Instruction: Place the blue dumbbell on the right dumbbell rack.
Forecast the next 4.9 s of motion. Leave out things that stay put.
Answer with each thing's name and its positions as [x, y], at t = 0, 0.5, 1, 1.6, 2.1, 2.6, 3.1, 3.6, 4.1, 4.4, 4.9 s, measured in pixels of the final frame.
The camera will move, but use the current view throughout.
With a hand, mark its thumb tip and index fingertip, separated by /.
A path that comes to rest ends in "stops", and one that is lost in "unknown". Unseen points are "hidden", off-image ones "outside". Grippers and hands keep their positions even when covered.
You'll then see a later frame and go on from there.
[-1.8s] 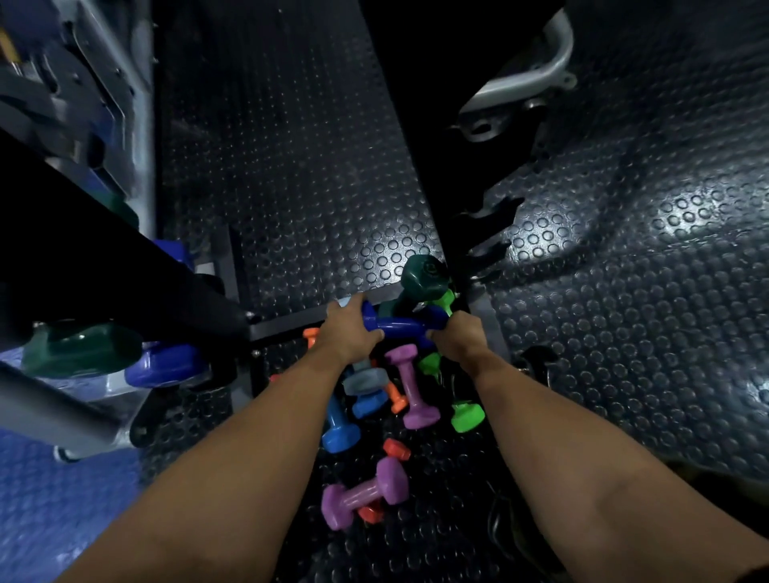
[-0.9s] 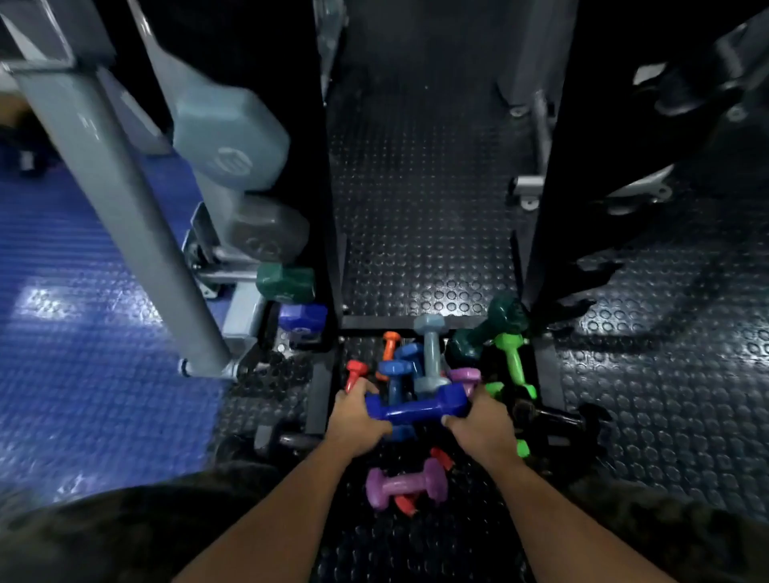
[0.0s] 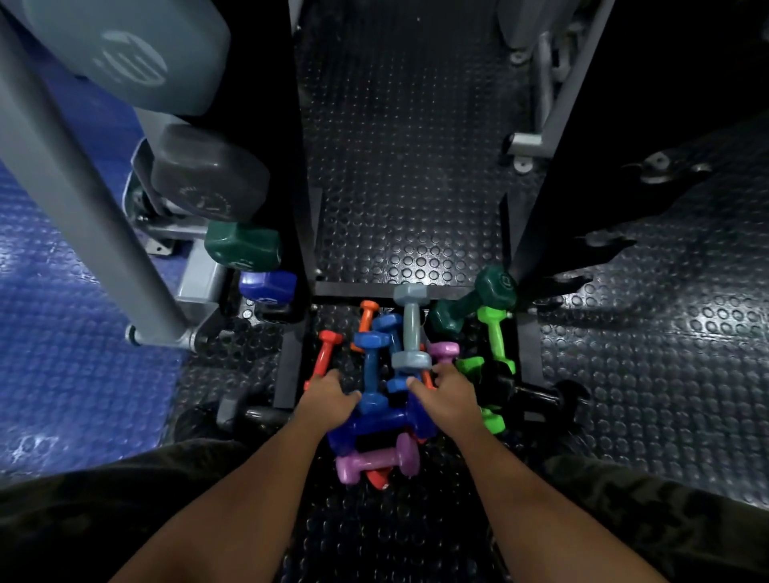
blue dumbbell marked 5: [371, 371] [372, 373] [372, 369] [356, 356] [342, 338] [352, 318] [168, 212] outside outside outside outside
left hand: [360, 392]/[340, 383] [388, 351]/[375, 323] [383, 348]/[369, 314] [367, 362]/[343, 325] [354, 338]/[344, 285] [331, 287]/[304, 230] outside unknown
right hand: [409, 380]/[425, 385] [361, 397]/[375, 390] [357, 399]/[376, 387] [345, 385]/[357, 362] [330, 405]/[343, 353] [337, 432]/[362, 354] [26, 515]/[105, 317] unknown

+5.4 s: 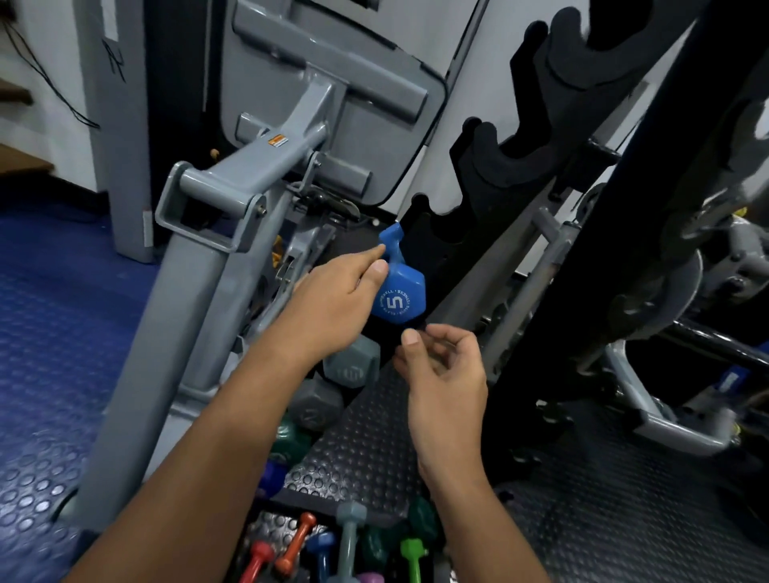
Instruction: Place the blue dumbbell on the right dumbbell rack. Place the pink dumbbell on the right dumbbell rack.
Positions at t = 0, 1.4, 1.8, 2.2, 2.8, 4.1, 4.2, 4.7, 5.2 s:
pink dumbbell: [371, 578] [371, 578] [371, 578] [371, 578] outside [391, 562] [389, 551] [388, 451] [382, 267]
left hand: [383, 259]/[385, 241] outside/[358, 568] outside outside outside/[376, 574] [388, 521]/[386, 499] [392, 506]/[388, 482] [347, 404]/[361, 365] [352, 219]/[355, 184]
right hand: [412, 330]/[424, 329] outside outside outside outside outside outside outside/[398, 519] [416, 327]/[425, 272]

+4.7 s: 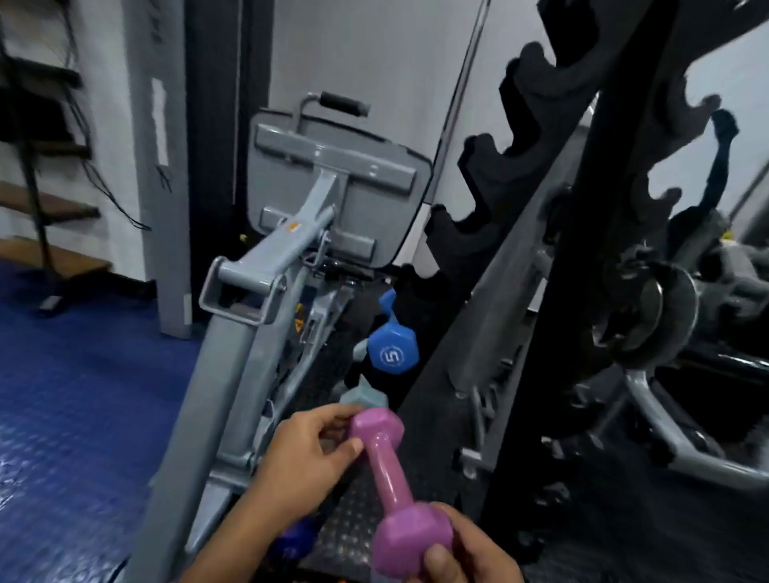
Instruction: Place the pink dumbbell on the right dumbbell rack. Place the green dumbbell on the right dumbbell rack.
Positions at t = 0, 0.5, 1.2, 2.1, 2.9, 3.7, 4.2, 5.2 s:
pink dumbbell: [392, 487] [372, 330] [422, 268] [422, 279] stops
left hand: [357, 449]/[366, 414] [348, 297]/[348, 270] [408, 241]/[410, 228] [400, 257]/[396, 248] [474, 515]/[460, 445] outside outside outside
right hand: outside/[400, 543] [391, 377]/[396, 335] [440, 283]/[450, 268] [444, 323]/[463, 289] [504, 477]/[511, 446] outside outside outside

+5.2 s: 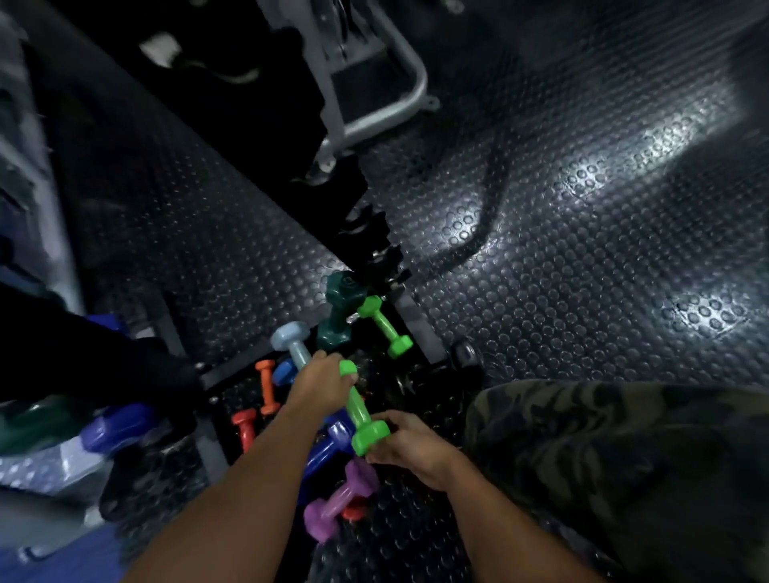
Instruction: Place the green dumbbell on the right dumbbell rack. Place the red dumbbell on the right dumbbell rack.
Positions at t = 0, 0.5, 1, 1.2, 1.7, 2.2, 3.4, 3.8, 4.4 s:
bright green dumbbell: [358, 409] [291, 438] outside hidden hidden hidden hidden hidden hidden
left hand: [356, 373]/[341, 365] [258, 424]/[255, 423] outside unknown
right hand: [371, 457]/[364, 430] [321, 463]/[324, 438] unknown

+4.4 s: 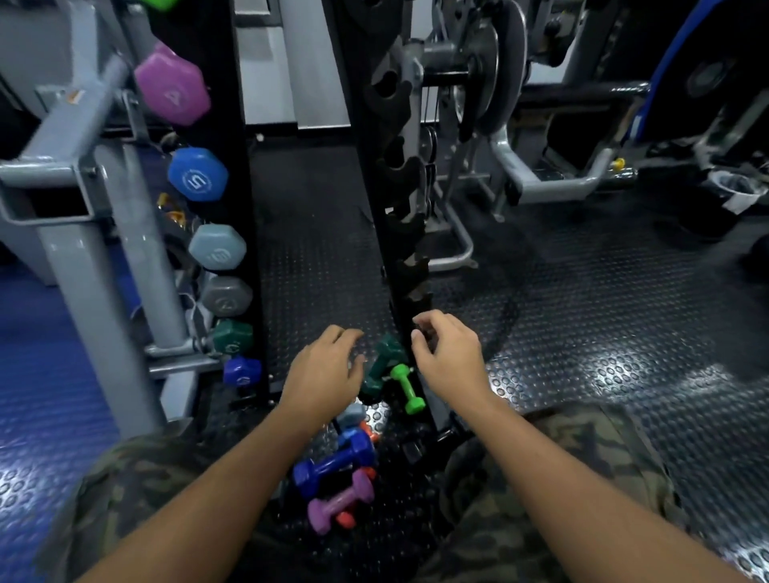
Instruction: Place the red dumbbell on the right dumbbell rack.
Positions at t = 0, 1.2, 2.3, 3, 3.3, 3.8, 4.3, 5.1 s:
red dumbbell: [284, 444] [284, 444] [283, 432] [305, 423] [323, 405] [300, 362] [174, 200] outside
left hand: [363, 353]/[360, 330] [359, 478]/[355, 476] [297, 455]/[291, 463] [291, 459]/[304, 453] [315, 445]/[332, 418] [295, 414]/[305, 389] [193, 267]/[174, 216] outside
right hand: [416, 332]/[415, 324] [380, 459]/[382, 454] [293, 437]/[279, 425] [319, 414]/[305, 411] [328, 389]/[321, 380] [305, 332]/[301, 322] [176, 145]/[169, 130] outside

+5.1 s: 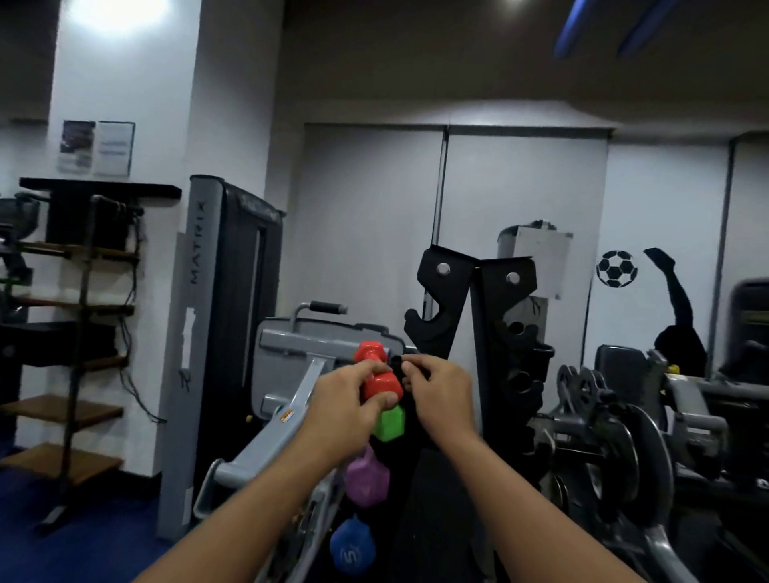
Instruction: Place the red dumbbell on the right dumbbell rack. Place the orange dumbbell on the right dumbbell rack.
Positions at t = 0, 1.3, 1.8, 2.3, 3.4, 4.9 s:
red dumbbell: [377, 375] [408, 361] [407, 365] [407, 365] hidden hidden
left hand: [395, 398]/[391, 367] [411, 369]/[407, 345] [406, 421]/[406, 386] outside/[385, 551] outside outside
right hand: [407, 364]/[401, 358] [434, 374]/[429, 368] [431, 406]/[428, 395] [429, 555]/[429, 529] outside outside

